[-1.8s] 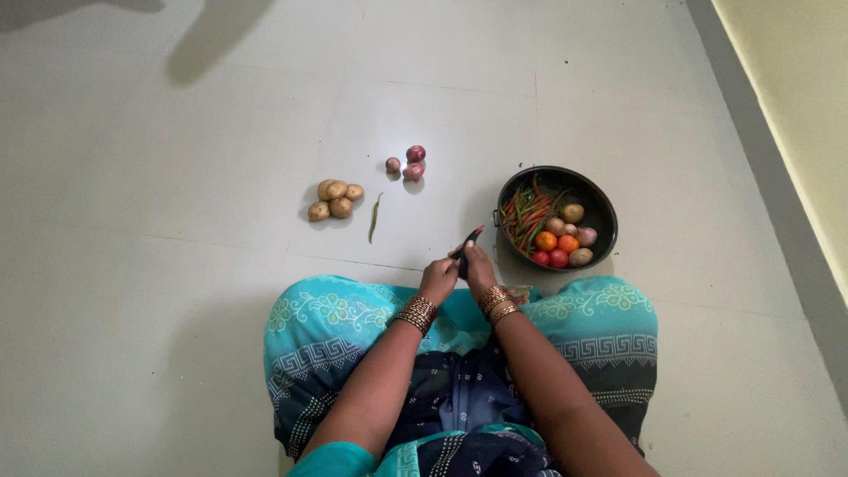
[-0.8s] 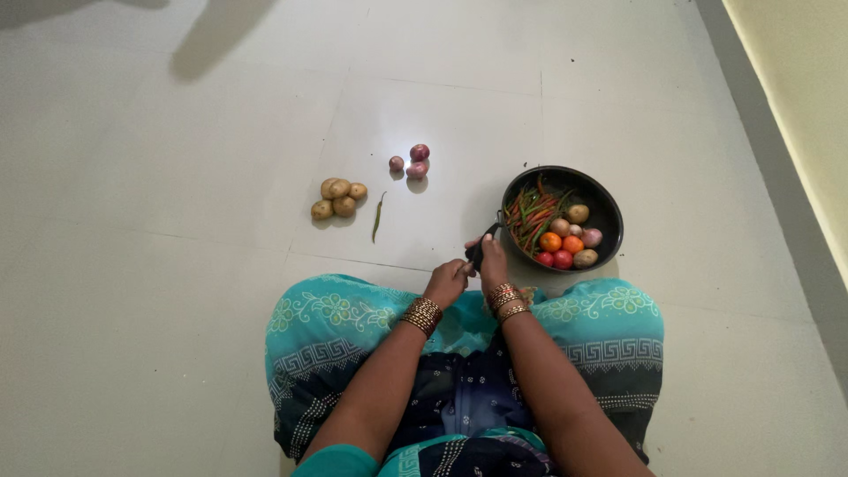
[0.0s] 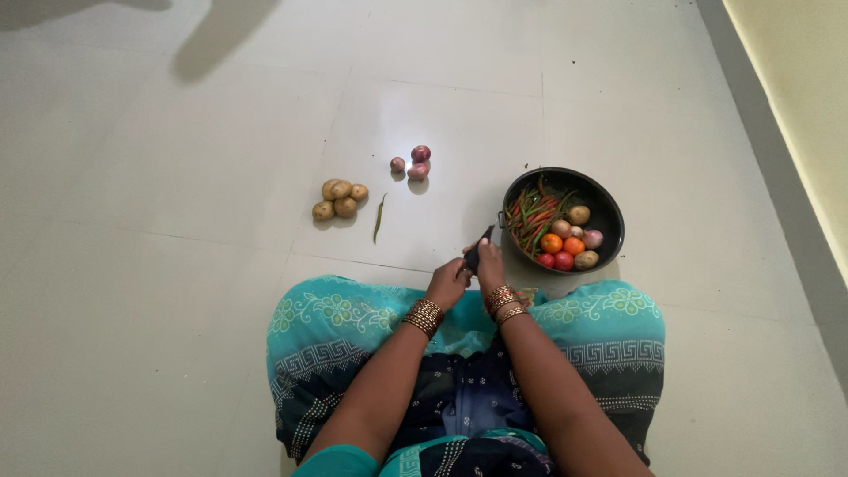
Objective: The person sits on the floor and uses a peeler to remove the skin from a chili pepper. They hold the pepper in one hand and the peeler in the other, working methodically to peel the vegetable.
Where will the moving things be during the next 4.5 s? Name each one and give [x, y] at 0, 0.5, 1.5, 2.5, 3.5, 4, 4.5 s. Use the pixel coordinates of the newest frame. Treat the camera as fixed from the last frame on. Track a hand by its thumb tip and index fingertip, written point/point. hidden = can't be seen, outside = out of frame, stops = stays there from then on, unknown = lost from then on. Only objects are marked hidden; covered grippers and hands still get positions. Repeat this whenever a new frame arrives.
red chili pepper: [466, 261] [464, 252] [463, 239] [468, 242] [474, 264] [475, 255] [470, 244]
left hand: [469, 272]/[470, 271] [459, 258]/[460, 257] [454, 257]/[455, 258] [461, 264]/[460, 266] [473, 276]/[465, 273] [471, 276]/[462, 274] [465, 268]/[457, 268]
right hand: [485, 238]/[470, 250] [477, 242]/[464, 245] [476, 248]/[470, 235] [472, 245]/[467, 243] [487, 241]/[477, 247] [482, 244]/[469, 247] [469, 250]/[455, 255]

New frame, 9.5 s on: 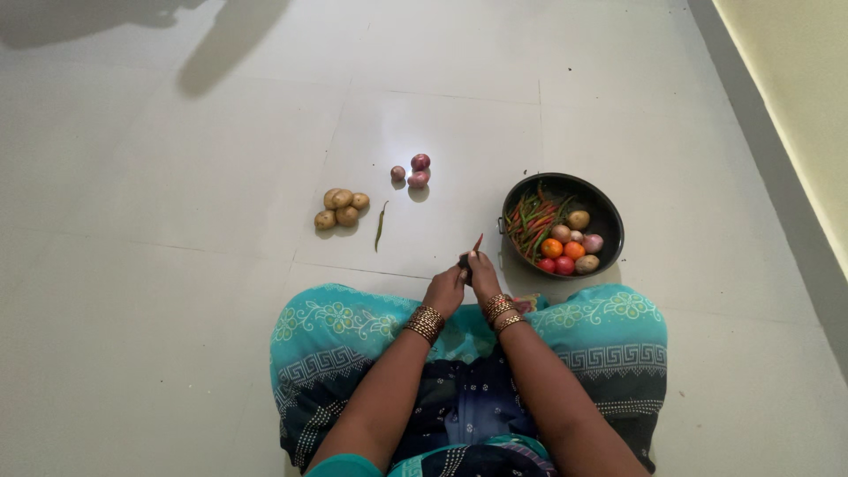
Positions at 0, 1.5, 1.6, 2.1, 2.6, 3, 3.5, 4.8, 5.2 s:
red chili pepper: [474, 250] [475, 270] [476, 269] [476, 264] [475, 254] [477, 270] [478, 271] [479, 271] [472, 254]
small dark cloth: [465, 265] [479, 264] [482, 261] [474, 264] [468, 267] [480, 262] [480, 260] [479, 261] [466, 265]
left hand: [465, 272]/[463, 275] [470, 278]/[468, 283] [470, 277]/[468, 277] [465, 276]/[467, 276] [463, 273]/[462, 275] [467, 278]/[468, 279] [467, 280]/[469, 285] [476, 279]/[476, 291] [467, 269]/[470, 283]
right hand: [473, 252]/[462, 257] [488, 246]/[476, 249] [492, 247]/[480, 247] [485, 250]/[473, 252] [476, 252]/[465, 257] [490, 246]/[478, 249] [491, 245]/[481, 249] [489, 245]/[476, 249] [474, 249]/[462, 255]

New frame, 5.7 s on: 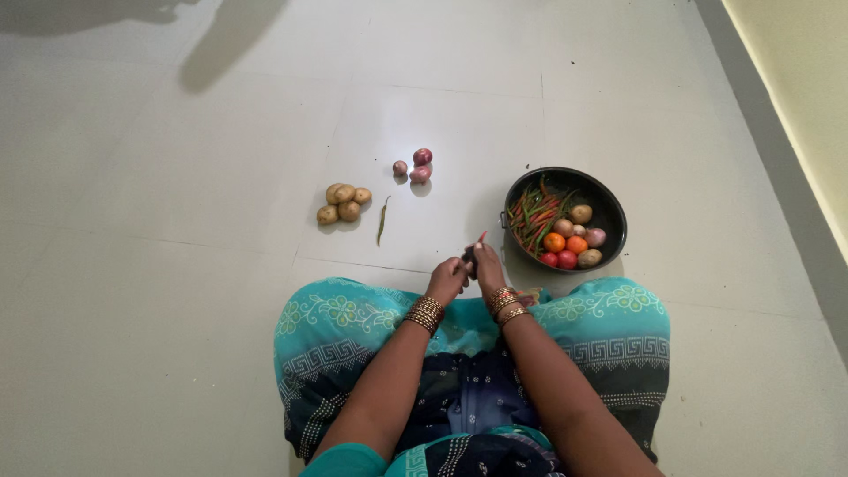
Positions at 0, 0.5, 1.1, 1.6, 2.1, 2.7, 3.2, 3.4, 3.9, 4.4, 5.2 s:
red chili pepper: [476, 250] [477, 261] [479, 262] [475, 261] [476, 250] [475, 249] [469, 257] [461, 251] [454, 243] [430, 246] [468, 251]
left hand: [471, 264]/[468, 275] [473, 269]/[475, 282] [471, 269]/[474, 276] [467, 266]/[469, 276] [466, 262]/[465, 273] [465, 263]/[465, 275] [464, 261]/[460, 263] [452, 251]/[447, 251] [444, 246]/[426, 239] [438, 243]/[443, 245] [466, 267]/[461, 271]

